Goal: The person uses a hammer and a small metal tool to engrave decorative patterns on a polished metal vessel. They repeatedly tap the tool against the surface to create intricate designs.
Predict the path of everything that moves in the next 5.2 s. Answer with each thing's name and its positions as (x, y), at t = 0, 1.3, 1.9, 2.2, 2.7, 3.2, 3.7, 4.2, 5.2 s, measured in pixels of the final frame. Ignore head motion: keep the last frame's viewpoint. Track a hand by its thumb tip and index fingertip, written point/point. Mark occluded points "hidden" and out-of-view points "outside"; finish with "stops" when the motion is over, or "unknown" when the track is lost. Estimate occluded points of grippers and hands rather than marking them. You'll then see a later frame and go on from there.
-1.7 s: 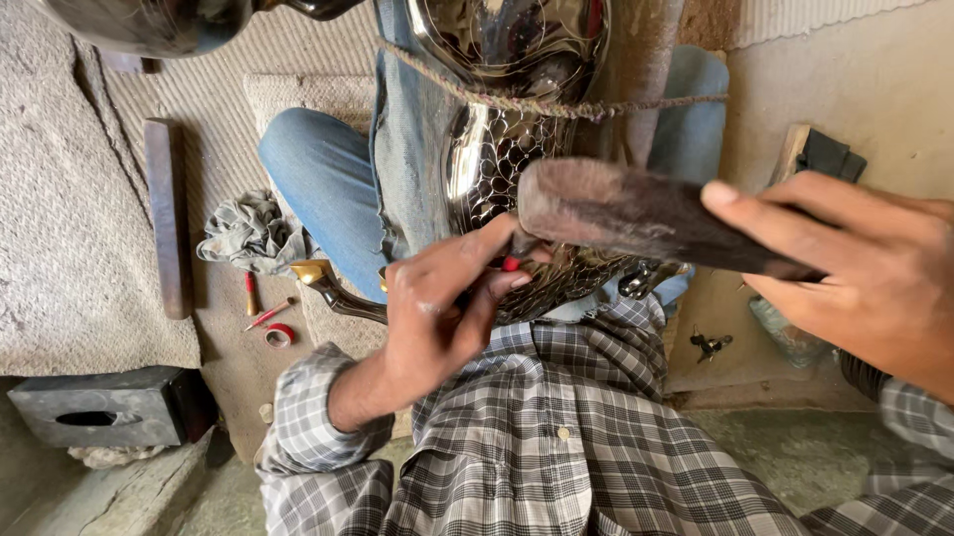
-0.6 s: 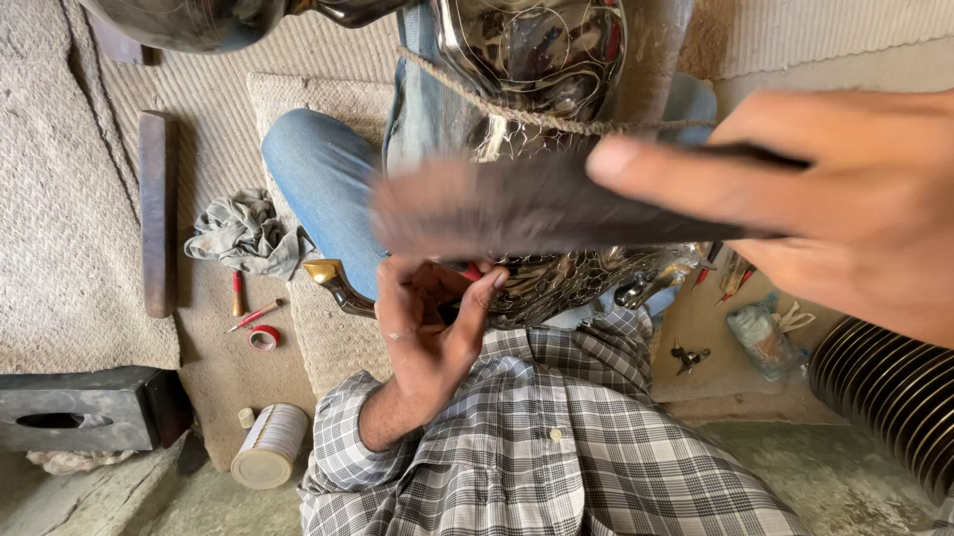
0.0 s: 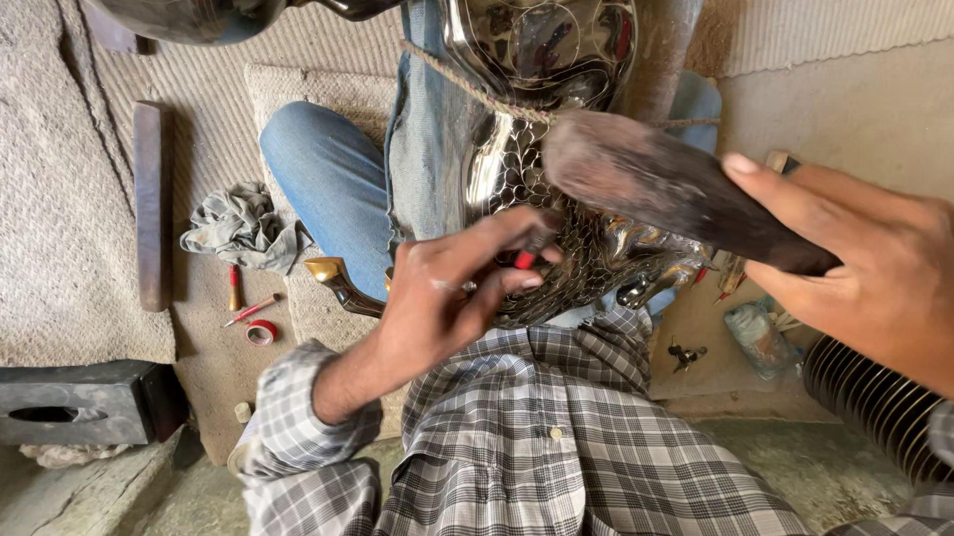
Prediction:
dark wooden mallet stick: (690, 194) (636, 186) (647, 64) (595, 167) (607, 150) (776, 125) (886, 131) (686, 197) (878, 107)
metal engraving chisel with red grip: (526, 255) (491, 249) (465, 264) (463, 245) (475, 242) (535, 257) (519, 254) (494, 260) (211, 296)
left hand: (528, 265)/(541, 218) (502, 259)/(487, 202) (493, 272)/(457, 241) (489, 260)/(448, 224) (497, 260)/(467, 215) (511, 267)/(544, 229) (512, 272)/(528, 224) (500, 276)/(507, 229) (273, 267)/(223, 255)
right hand: (753, 259)/(735, 166) (725, 227)/(666, 134) (730, 197)/(646, 101) (718, 199)/(629, 147) (715, 192)/(630, 99) (766, 220)/(767, 187) (803, 256)/(813, 249) (772, 247)/(760, 176) (788, 177)/(873, 97)

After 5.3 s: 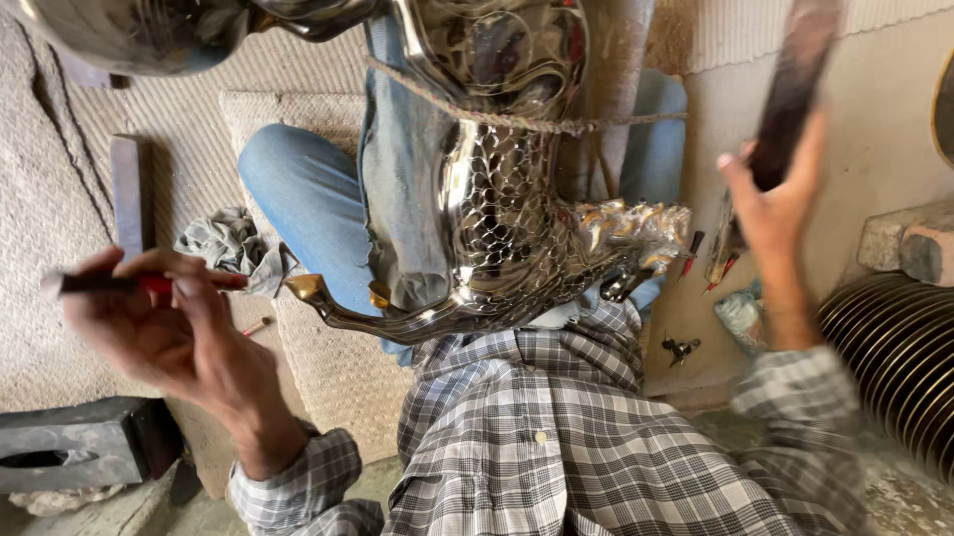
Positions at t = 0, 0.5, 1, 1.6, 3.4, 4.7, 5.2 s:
dark wooden mallet stick: (787, 104) hidden hidden (695, 188) stops
metal engraving chisel with red grip: (149, 281) (302, 134) (354, 64) (163, 318) hidden (699, 225) (701, 226)
polished metal horse statue on a ball base: (499, 156) (499, 156) (499, 156) (499, 156) (450, 86) (485, 77) (477, 77)
thin brown rope: (519, 122) (510, 98) (528, 102) (311, 404) hidden hidden hidden
left hand: (196, 260)/(149, 253) (345, 132)/(327, 107) (381, 76)/(368, 31) (205, 314)/(229, 314) (179, 334)/(151, 307) (552, 310)/(532, 273) (550, 312)/(529, 276)
right hand: (723, 160)/(799, 101) (662, 144)/(691, 113) (691, 64)/(696, 69) (594, 411)/(584, 386) (754, 65)/(824, 19) (651, 202)/(683, 202) (647, 196)/(667, 202)

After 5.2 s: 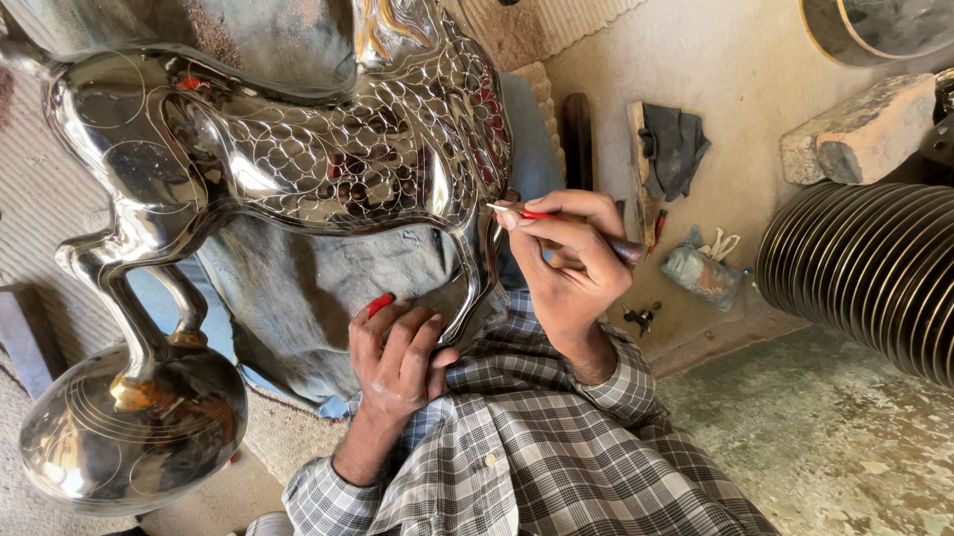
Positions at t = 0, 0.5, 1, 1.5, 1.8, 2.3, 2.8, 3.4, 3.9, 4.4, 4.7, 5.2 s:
metal engraving chisel with red grip: (563, 228) (563, 228) (557, 253) (553, 264) (552, 266) (556, 280) (604, 308) hidden hidden (520, 408) hidden hidden
thin brown rope: hidden hidden hidden hidden hidden hidden (375, 407) (375, 407) (374, 400) (442, 430) (435, 366) (447, 317)
left hand: (463, 346)/(437, 313) (464, 345)/(436, 314) (464, 345)/(436, 313) (465, 345)/(437, 315) (465, 347)/(437, 315) (465, 349)/(435, 316) (414, 463)/(389, 439) (345, 474)/(319, 456) (395, 469)/(371, 443) (411, 433)/(403, 416) (252, 427)/(251, 419) (267, 372)/(251, 357)
right hand: (506, 213)/(522, 216) (503, 216)/(521, 221) (501, 231)/(519, 241) (492, 247)/(511, 257) (492, 253)/(511, 261) (490, 274)/(506, 276) (552, 335)/(540, 350) (461, 372)/(418, 372) (463, 365)/(425, 357) (479, 424)/(485, 409) (573, 302)/(587, 295) (577, 123)/(564, 134)

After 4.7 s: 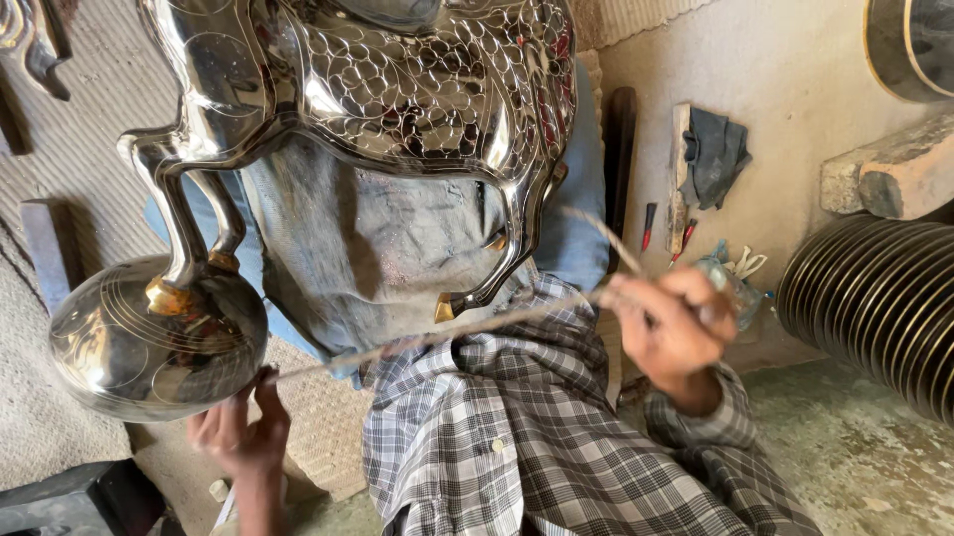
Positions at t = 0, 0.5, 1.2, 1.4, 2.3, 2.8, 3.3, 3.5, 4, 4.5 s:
dark wooden mallet stick: (619, 176) (619, 176) hidden hidden (604, 160) (755, 117) (807, 77) (808, 67) (748, 78) (717, 118)
metal engraving chisel with red grip: hidden hidden hidden (662, 154) (498, 117) (514, 123) (543, 128) (534, 121) (556, 130) (580, 130)
thin brown rope: (462, 329) (477, 286) (560, 184) (561, 158) stops
left hand: (265, 372)/(264, 363) (287, 319)/(274, 301) (498, 268)/(494, 235) (469, 271)/(496, 234) (518, 143)/(489, 72) (533, 142)/(515, 89) (549, 147)/(560, 92) (545, 149)/(546, 90) (551, 152)/(569, 95) (551, 153)/(599, 98)
right hand: (609, 284)/(625, 278) (628, 115)/(611, 125) (634, 73)/(616, 61) (638, 134)/(656, 98) (585, 224)/(616, 178) (663, 214)/(710, 158) (716, 186)/(798, 80) (736, 172)/(809, 66) (767, 169)/(802, 110) (721, 195)/(775, 127)

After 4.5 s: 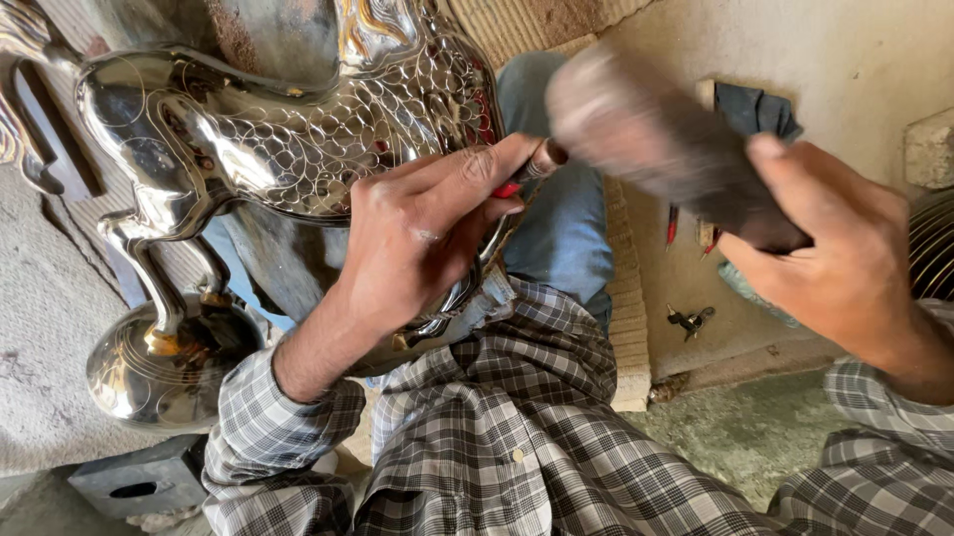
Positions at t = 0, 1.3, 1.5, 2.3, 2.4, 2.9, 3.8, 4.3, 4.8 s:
dark wooden mallet stick: (678, 149) (612, 129) (594, 131) (671, 179) (809, 144) (725, 238) (618, 167) (849, 103) (669, 174)
metal engraving chisel with red grip: (522, 176) (453, 198) (437, 197) (523, 197) (550, 192) (570, 228) (454, 214) (496, 194) (531, 196)
left hand: (501, 196)/(528, 147) (461, 200)/(444, 151) (456, 201)/(422, 153) (475, 191)/(542, 162) (480, 199)/(553, 167) (506, 218)/(594, 208) (475, 214)/(444, 168) (492, 212)/(495, 162) (478, 213)/(544, 162)
right hand: (716, 218)/(752, 154) (731, 156)/(661, 83) (715, 156)/(629, 78) (730, 225)/(768, 187) (709, 230)/(752, 184) (668, 259)/(753, 219) (730, 200)/(704, 123) (750, 198)/(776, 112) (699, 225)/(734, 143)

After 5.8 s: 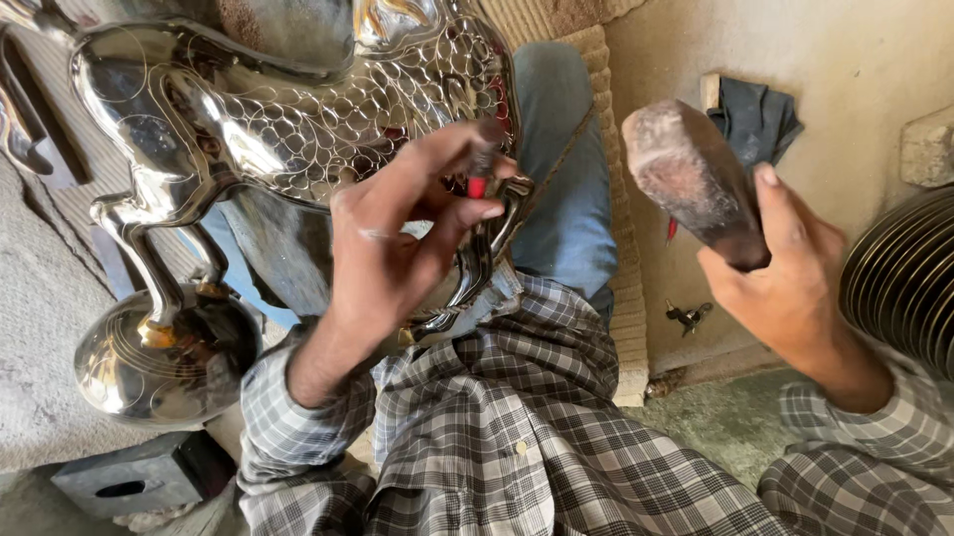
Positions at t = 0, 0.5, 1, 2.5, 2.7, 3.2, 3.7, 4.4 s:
dark wooden mallet stick: (698, 183) (622, 145) (521, 111) (660, 176) (667, 167) (747, 146) (682, 224) (703, 110)
metal engraving chisel with red grip: (479, 173) (473, 205) (424, 216) (484, 220) (508, 210) (535, 212) (551, 234) (455, 207)
left hand: (487, 193)/(495, 144) (487, 217)/(474, 159) (460, 221)/(408, 199) (498, 220)/(498, 178) (502, 214)/(517, 174) (486, 215)/(542, 183) (494, 233)/(569, 211) (480, 224)/(465, 180)
right hand: (708, 228)/(756, 164) (745, 176)/(692, 99) (669, 165)/(564, 105) (758, 201)/(753, 113) (750, 215)/(753, 110) (728, 226)/(754, 150) (748, 244)/(814, 195) (764, 181)/(751, 105)

